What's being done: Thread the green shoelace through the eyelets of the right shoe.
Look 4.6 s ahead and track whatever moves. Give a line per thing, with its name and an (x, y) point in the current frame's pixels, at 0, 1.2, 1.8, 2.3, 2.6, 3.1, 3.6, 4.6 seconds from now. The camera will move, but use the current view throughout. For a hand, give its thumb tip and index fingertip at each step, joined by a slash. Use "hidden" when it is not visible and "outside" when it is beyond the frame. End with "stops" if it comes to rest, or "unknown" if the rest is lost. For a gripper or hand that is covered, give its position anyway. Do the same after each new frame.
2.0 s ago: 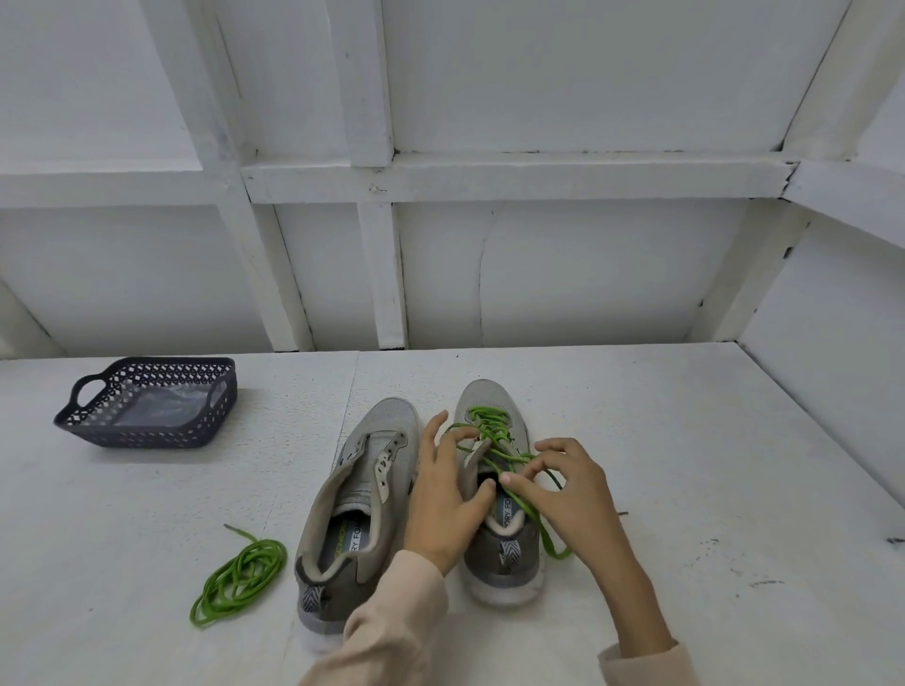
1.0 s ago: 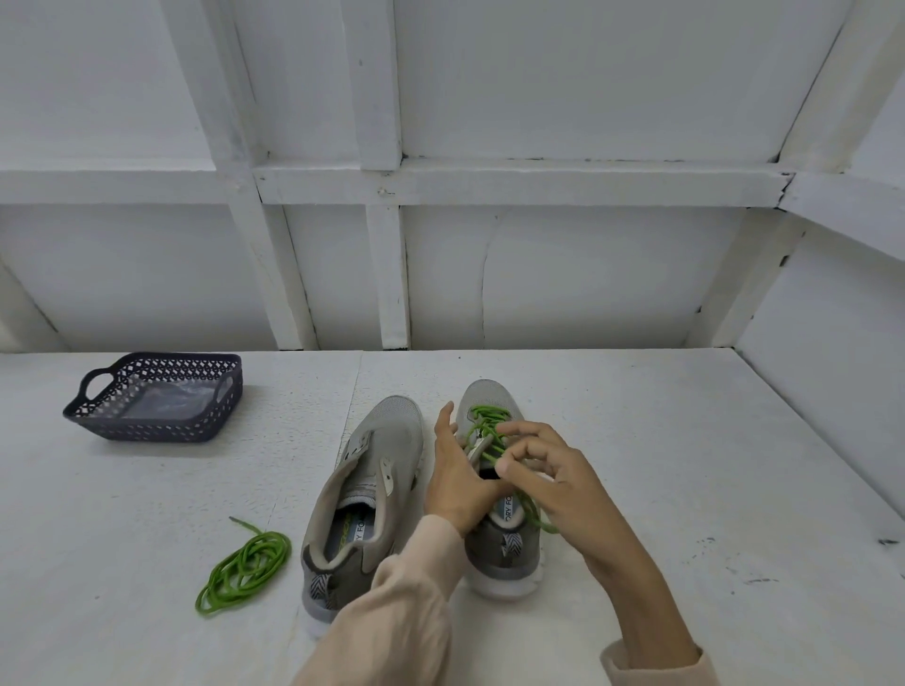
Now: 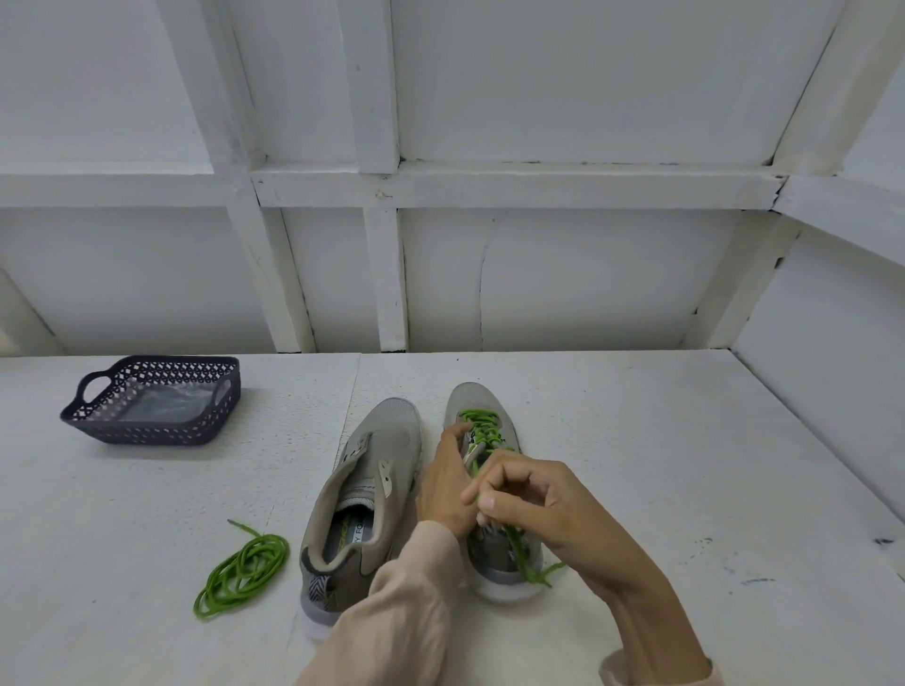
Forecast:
green shoelace: (489, 460) (496, 447) (504, 436) (502, 436) (499, 439) (504, 446) (501, 439) (498, 434)
left hand: (494, 471)/(472, 427) (490, 457)/(472, 437) (503, 402)/(514, 401) (470, 409)/(498, 392) (480, 402)/(502, 386) (483, 398)/(490, 380) (486, 401)/(490, 383) (486, 397)/(488, 391)
right hand: (477, 502)/(475, 514) (492, 412)/(502, 425) (520, 398)/(499, 379) (497, 390)/(493, 381) (498, 405)/(482, 398) (498, 414)/(484, 391) (499, 399)/(491, 395) (503, 396)/(504, 393)

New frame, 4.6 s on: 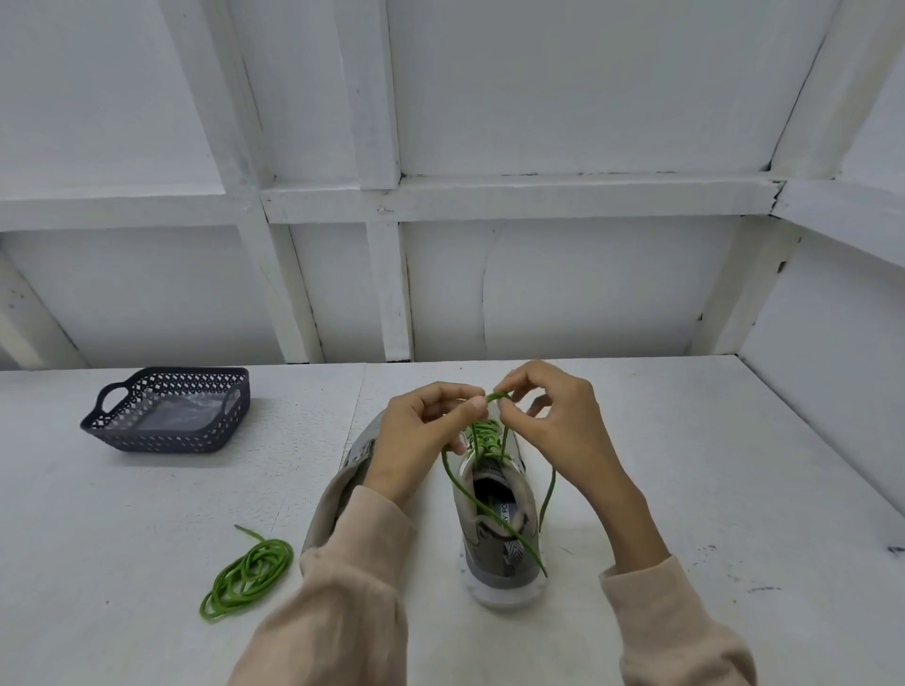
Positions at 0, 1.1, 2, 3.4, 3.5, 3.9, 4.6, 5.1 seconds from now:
left hand: (479, 402)/(481, 396) (492, 405)/(491, 396) (462, 407)/(462, 399) (427, 441)/(428, 411) (465, 457)/(469, 430) (466, 443)/(462, 447) (443, 460)/(424, 480) (456, 383)/(474, 403)
right hand: (496, 401)/(496, 398) (513, 401)/(518, 391) (561, 368)/(558, 368) (529, 458)/(529, 434) (502, 469)/(496, 440) (513, 445)/(512, 447) (556, 474)/(560, 487) (508, 397)/(499, 406)

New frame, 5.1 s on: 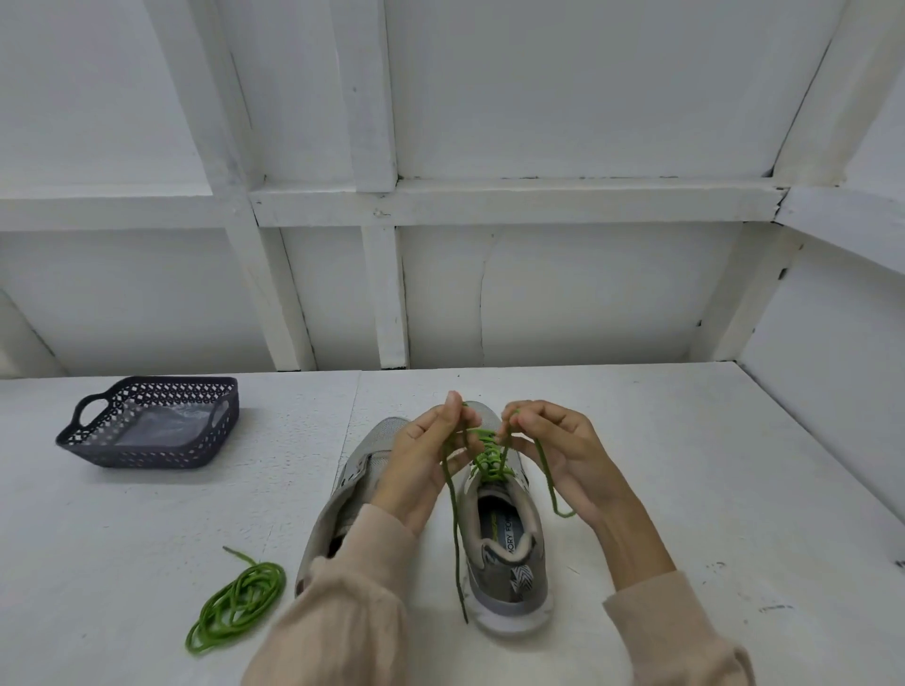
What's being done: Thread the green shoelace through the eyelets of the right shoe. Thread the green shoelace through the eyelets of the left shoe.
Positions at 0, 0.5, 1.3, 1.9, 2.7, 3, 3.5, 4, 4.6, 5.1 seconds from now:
grey sneaker (right foot): (499, 519) (499, 519) (499, 519) (499, 519) (499, 519) (499, 519) (499, 519) (499, 518) (527, 522) (512, 512)
green shoelace: (491, 458) (491, 457) (489, 450) (493, 464) (502, 465) (488, 462) (488, 468) (492, 483) stops
left hand: (461, 400)/(480, 421) (479, 405)/(493, 413) (469, 418)/(483, 394) (486, 443)/(488, 431) (493, 454)/(492, 433) (442, 456)/(444, 451) (407, 464)/(409, 463) (498, 492)/(472, 438) (514, 512)/(495, 463) (253, 520)/(262, 495)
right hand: (517, 416)/(505, 424) (500, 403)/(491, 412) (497, 423)/(484, 410) (495, 421)/(499, 409) (502, 444)/(488, 445) (537, 456)/(536, 446) (579, 476)/(577, 467) (503, 503)/(496, 437) (548, 523)/(523, 457) (457, 472)/(446, 415)

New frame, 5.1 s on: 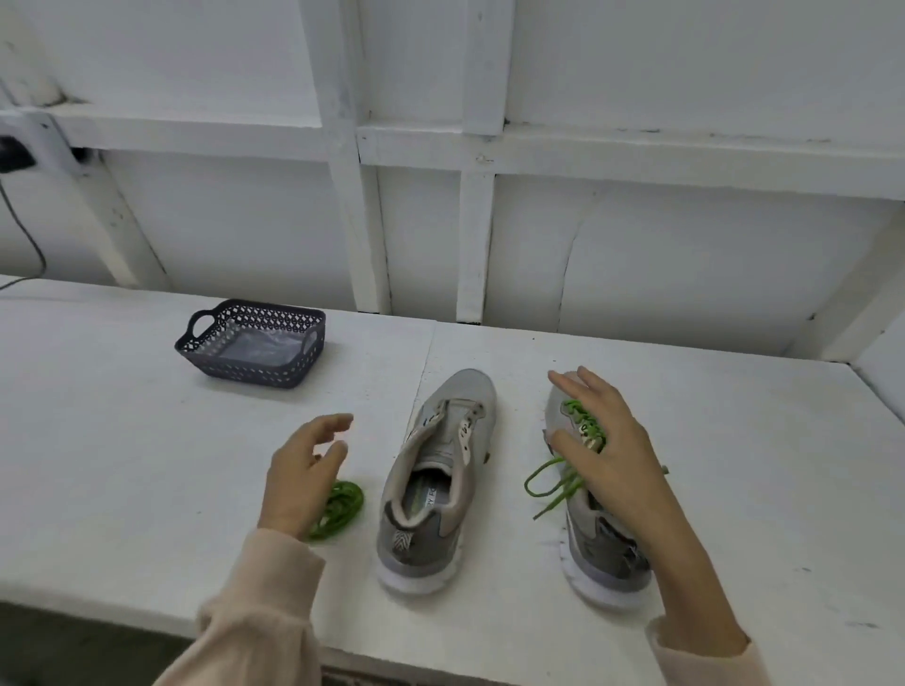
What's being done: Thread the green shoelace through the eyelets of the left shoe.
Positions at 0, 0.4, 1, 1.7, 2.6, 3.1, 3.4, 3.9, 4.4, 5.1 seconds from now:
green shoelace: (334, 509) (331, 486) (342, 381) (361, 398) (360, 264) (409, 287) (419, 295) (449, 331) stops
left hand: (345, 441)/(354, 420) (341, 433)/(345, 444) (333, 328)/(337, 328) (314, 406)/(322, 410) (322, 158)/(343, 121) (368, 208)/(381, 205) (338, 218)/(358, 203) (432, 397)/(434, 391) stops
right hand: (549, 429)/(545, 371) (425, 423)/(410, 402) (513, 307)/(507, 303) (644, 284)/(636, 234) (597, 180)/(579, 165) (509, 298)/(494, 293) (520, 313)/(499, 332) (490, 401)/(488, 410) (505, 403)/(496, 412) (499, 402)/(495, 406)

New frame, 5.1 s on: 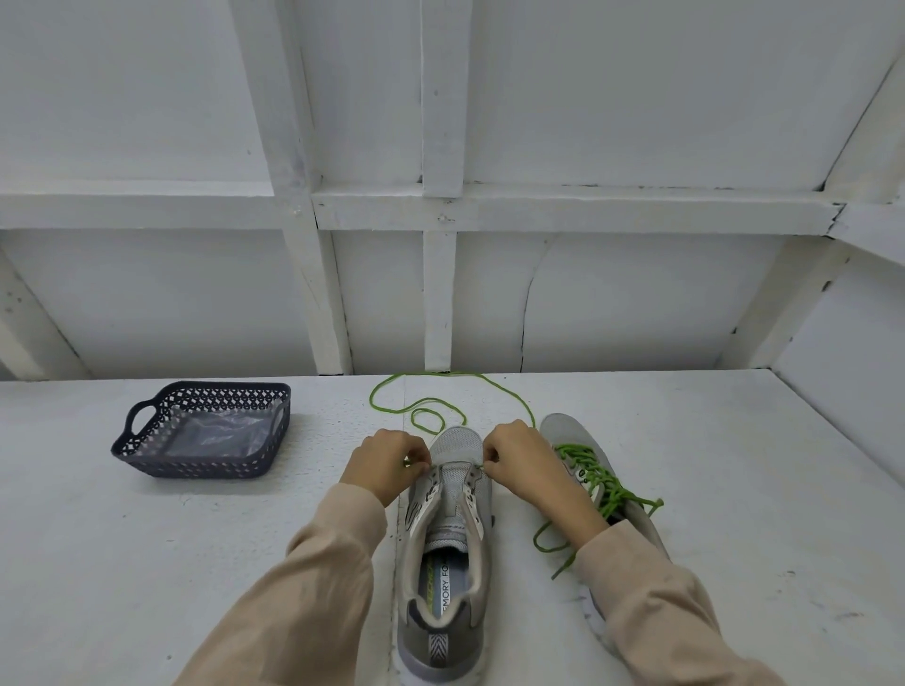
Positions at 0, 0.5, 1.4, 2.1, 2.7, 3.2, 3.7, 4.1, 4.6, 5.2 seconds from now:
green shoelace: (436, 400) (434, 401) (438, 401) (435, 401) (436, 402) (437, 402) (437, 401) (437, 400) (436, 407) (443, 363)
left hand: (423, 460)/(428, 462) (425, 460)/(430, 461) (443, 463)/(443, 442) (433, 454)/(436, 447) (444, 459)/(451, 456) (444, 455)/(440, 446) (446, 462)/(430, 454) (468, 465)/(461, 437) (468, 459)/(468, 454) (466, 457)/(468, 457)
right hand: (492, 459)/(488, 463) (490, 463)/(490, 473) (446, 463)/(482, 453) (472, 457)/(464, 448) (458, 455)/(460, 455) (457, 458)/(447, 445) (456, 458)/(448, 452) (456, 451)/(444, 452) (450, 389)/(441, 395) (456, 173)/(447, 169)

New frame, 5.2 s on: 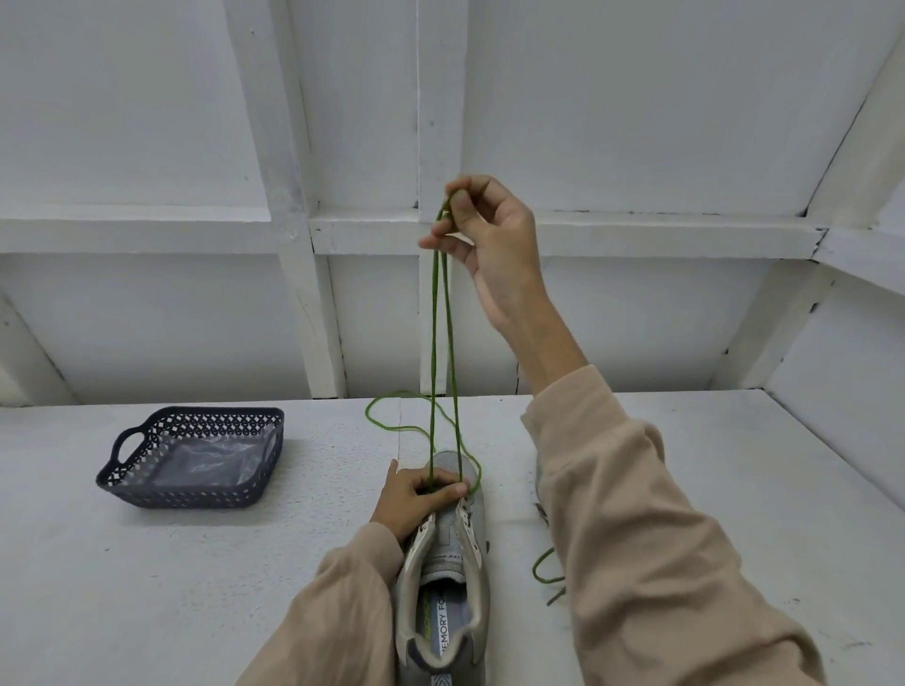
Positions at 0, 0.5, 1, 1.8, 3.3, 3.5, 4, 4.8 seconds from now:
green shoelace: (441, 389) (446, 419) (447, 427) (448, 419) (449, 431) (450, 429) (449, 423) (458, 436)
left hand: (463, 483)/(466, 483) (464, 482)/(467, 488) (463, 476)/(467, 483) (467, 488)/(461, 489) (470, 479)/(463, 484) (468, 481)/(465, 477) (470, 483)/(462, 482) (440, 453)/(431, 440)
right hand: (454, 202)/(445, 198) (442, 377)/(443, 339) (460, 441)/(478, 462) (438, 367)/(453, 365) (444, 439)/(474, 462) (428, 461)/(457, 475) (435, 400)/(451, 408) (449, 425)/(459, 434)

